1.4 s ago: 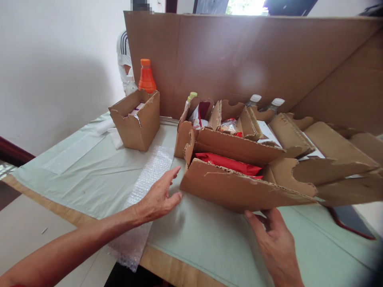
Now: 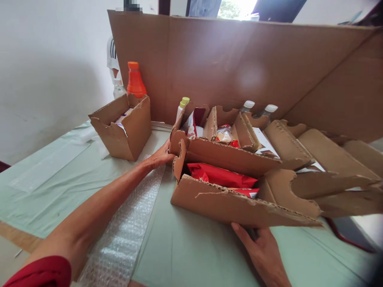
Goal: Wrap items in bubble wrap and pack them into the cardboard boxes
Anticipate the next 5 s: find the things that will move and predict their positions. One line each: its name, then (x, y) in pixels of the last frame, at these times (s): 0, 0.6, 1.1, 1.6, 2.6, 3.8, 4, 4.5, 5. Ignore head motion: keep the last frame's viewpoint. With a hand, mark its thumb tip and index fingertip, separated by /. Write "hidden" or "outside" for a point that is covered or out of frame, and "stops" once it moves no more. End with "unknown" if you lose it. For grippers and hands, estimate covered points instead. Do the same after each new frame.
long bubble wrap strip: (133, 214) (134, 213) (137, 198) (138, 197) (138, 189) (136, 219) (137, 217) (134, 218) (134, 227)
left hand: (177, 156)/(183, 138) (153, 164)/(157, 156) (151, 157)/(157, 147) (107, 230)/(125, 221) (120, 213)/(123, 191) (122, 232)/(128, 218) (124, 238)/(127, 220) (122, 224)/(129, 211) (121, 230)/(127, 214)
right hand: (234, 217)/(239, 213) (238, 241)/(242, 226) (246, 252)/(249, 236) (149, 247)/(130, 239) (136, 236)/(131, 226) (146, 248)/(144, 232) (142, 251)/(138, 234) (142, 245)/(138, 225) (139, 245)/(139, 224)

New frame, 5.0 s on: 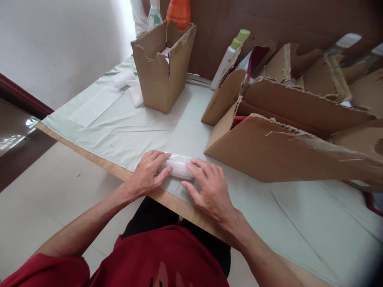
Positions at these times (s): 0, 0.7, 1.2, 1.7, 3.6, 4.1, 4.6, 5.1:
long bubble wrap strip: (179, 166) (174, 181) (260, 214) (310, 139) (161, 151) stops
cardboard box with red snack packets: (286, 137) (286, 137) (286, 137) (286, 137) (309, 141) (231, 153) (175, 126) (182, 103)
left hand: (169, 166)/(171, 156) (175, 178)/(163, 152) (245, 189)/(245, 143) (237, 145)/(262, 144) (239, 155)/(230, 130) unknown
right hand: (185, 177)/(184, 164) (209, 204)/(206, 175) (323, 226)/(292, 203) (330, 116)/(305, 120) (300, 187)/(300, 177) (250, 195)/(243, 175) (217, 111)/(219, 94) (205, 116)/(204, 105)

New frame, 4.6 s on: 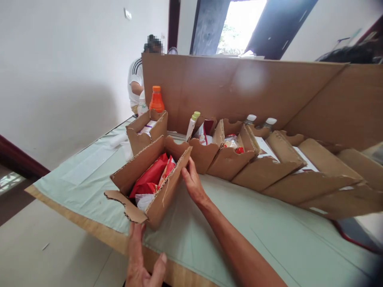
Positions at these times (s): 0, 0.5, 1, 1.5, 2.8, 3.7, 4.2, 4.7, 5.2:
cardboard box with red snack packets: (153, 182) (155, 167) (171, 144) (173, 135) stops
cardboard box with white and purple packs: (147, 131) (147, 131) (147, 131) (147, 131) (161, 181) (210, 171) (204, 170) stops
short bubble wrap piece: (127, 151) (127, 151) (127, 151) (127, 151) (127, 151) (127, 151) (127, 151) (138, 165) (192, 229)
right hand: (182, 167)/(185, 152) (178, 167)/(178, 158) (189, 166)/(183, 165) (189, 166)/(182, 167) (198, 181)/(194, 179) unknown

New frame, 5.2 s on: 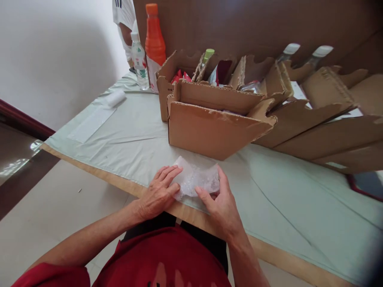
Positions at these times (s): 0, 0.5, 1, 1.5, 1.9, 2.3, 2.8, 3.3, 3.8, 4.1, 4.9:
short bubble wrap piece: (195, 179) (165, 176) (151, 168) (151, 170) (195, 182) (199, 182) (202, 180) (206, 175) (203, 174) stops
left hand: (175, 187)/(177, 192) (147, 147)/(142, 148) (147, 136)/(144, 134) (140, 150)/(140, 142) (166, 171)/(163, 159) (164, 170)/(164, 169) (165, 166)/(164, 169) (166, 163)/(166, 166) (165, 163)/(164, 165) stops
right hand: (196, 186)/(213, 167) (180, 203)/(192, 177) (174, 201)/(170, 184) (185, 196)/(172, 195) (256, 201)/(237, 191) (233, 191)/(228, 185) (238, 191)/(236, 193) (243, 185)/(241, 188) (235, 183)/(234, 183) (233, 181)/(235, 180) (228, 185)/(240, 176)

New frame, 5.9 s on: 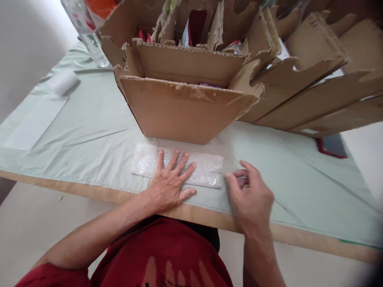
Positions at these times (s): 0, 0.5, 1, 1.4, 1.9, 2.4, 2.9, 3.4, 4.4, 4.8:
short bubble wrap piece: (178, 166) (176, 161) (174, 165) (174, 164) (176, 164) (188, 169) (176, 165) (184, 195) (178, 189) (180, 187)
left hand: (196, 190)/(194, 164) (191, 186)/(190, 161) (165, 175)/(157, 151) (157, 169)/(156, 151) (189, 176)/(189, 156) (164, 174)/(161, 154) (138, 163)/(132, 163) (152, 152)/(160, 145) (165, 216)/(173, 206) (162, 201)/(165, 183)
right hand: (227, 171)/(236, 160) (193, 166)/(190, 151) (190, 170)/(192, 152) (190, 170)/(191, 153) (190, 170)/(191, 152) (215, 173)/(216, 157) (208, 165)/(208, 163) (202, 222)/(202, 187) (201, 246)/(212, 206) (187, 203)/(193, 176)

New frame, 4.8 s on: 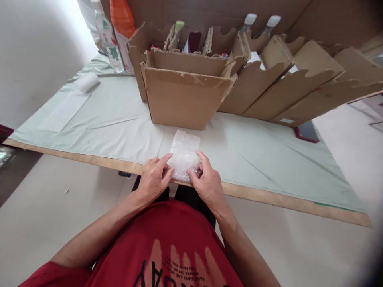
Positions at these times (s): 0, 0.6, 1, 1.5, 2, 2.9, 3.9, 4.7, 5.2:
short bubble wrap piece: (184, 158) (181, 156) (182, 155) (185, 154) (185, 150) (183, 147) (197, 161) (195, 146) (193, 137)
left hand: (171, 168)/(173, 155) (168, 168)/(170, 156) (170, 174)/(176, 167) (171, 161)/(175, 152) (174, 153)/(181, 148) (173, 143)/(172, 134) (190, 172)/(190, 147) (168, 91)/(189, 48) (196, 145)/(187, 128)
right hand: (191, 169)/(194, 152) (185, 182)/(179, 172) (188, 169)/(181, 171) (195, 163)/(195, 152) (185, 168)/(179, 163) (189, 153)/(186, 148) (206, 153)/(201, 147) unknown

